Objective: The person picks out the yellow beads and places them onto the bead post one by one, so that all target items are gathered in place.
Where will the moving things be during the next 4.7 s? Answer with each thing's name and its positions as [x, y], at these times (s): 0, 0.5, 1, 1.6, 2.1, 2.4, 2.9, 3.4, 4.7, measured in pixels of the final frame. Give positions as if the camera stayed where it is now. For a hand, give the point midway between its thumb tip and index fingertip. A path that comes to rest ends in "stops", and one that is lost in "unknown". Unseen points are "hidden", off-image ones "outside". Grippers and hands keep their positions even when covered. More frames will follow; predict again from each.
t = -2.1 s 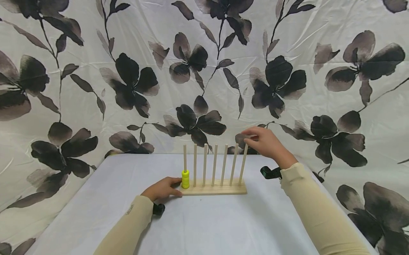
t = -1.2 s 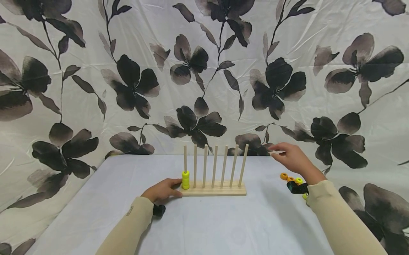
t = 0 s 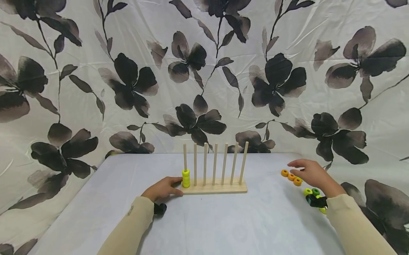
yellow bead: [308, 192] [308, 192] [308, 192] [307, 191] [306, 191] [306, 191] [306, 190] [304, 186] [284, 177]
right hand: [281, 168] [287, 176] [291, 183] [295, 188] [297, 191] [297, 191] [297, 190] [294, 186] [272, 177]

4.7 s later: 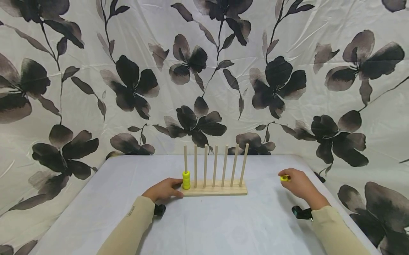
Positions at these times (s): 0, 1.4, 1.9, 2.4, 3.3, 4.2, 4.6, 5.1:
yellow bead: [284, 178] [271, 173] [265, 168] [257, 162] [242, 153] [223, 145] [213, 143] [203, 140]
right hand: [272, 179] [261, 172] [256, 167] [248, 162] [234, 154] [215, 146] [205, 143] [195, 140]

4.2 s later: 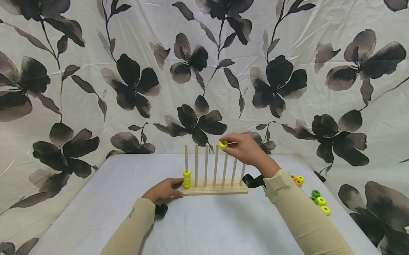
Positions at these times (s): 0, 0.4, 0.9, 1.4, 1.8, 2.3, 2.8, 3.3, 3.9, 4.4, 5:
yellow bead: [224, 145] [214, 142] [204, 138] [196, 138] [191, 140] [187, 142] [186, 143] [185, 144] [187, 169] stops
right hand: [215, 145] [206, 142] [196, 139] [188, 138] [183, 141] [180, 141] [179, 142] [179, 144] [179, 144] [184, 143] [198, 142]

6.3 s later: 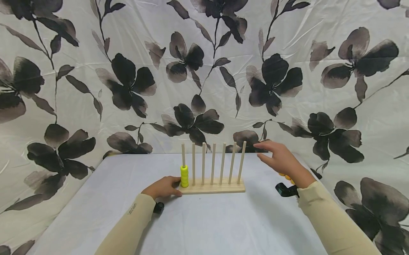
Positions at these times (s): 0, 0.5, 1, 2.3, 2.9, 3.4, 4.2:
right hand: [249, 150] [258, 155] [264, 158] [293, 184] [308, 197] [311, 206] [310, 207]

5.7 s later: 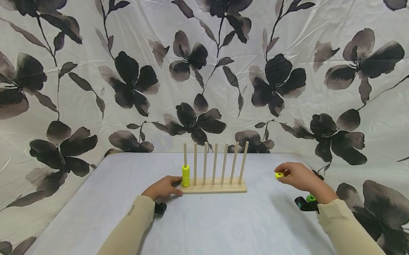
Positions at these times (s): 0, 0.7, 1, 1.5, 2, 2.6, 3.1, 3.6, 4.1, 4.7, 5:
yellow bead: [279, 175] [260, 160] [254, 155] [246, 150] [235, 145] [223, 140] [211, 138] [199, 138] [189, 139] [183, 140] [182, 142]
right hand: [269, 176] [251, 160] [247, 156] [238, 150] [227, 145] [215, 140] [204, 138] [193, 138] [184, 139] [179, 140] [179, 141]

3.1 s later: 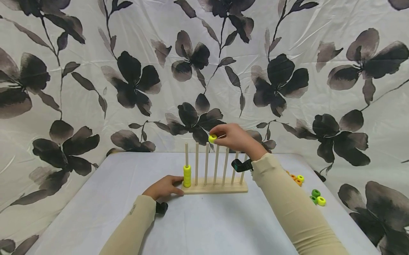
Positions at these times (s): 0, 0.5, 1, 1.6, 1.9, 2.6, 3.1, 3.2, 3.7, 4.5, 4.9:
yellow bead: [213, 138] [200, 138] [191, 139] [185, 140] [184, 142] [185, 144] [186, 144] [188, 163] stops
right hand: [206, 138] [195, 138] [186, 139] [181, 140] [180, 141] [180, 143] [180, 143] [180, 143] [183, 142] [204, 139] [218, 139]

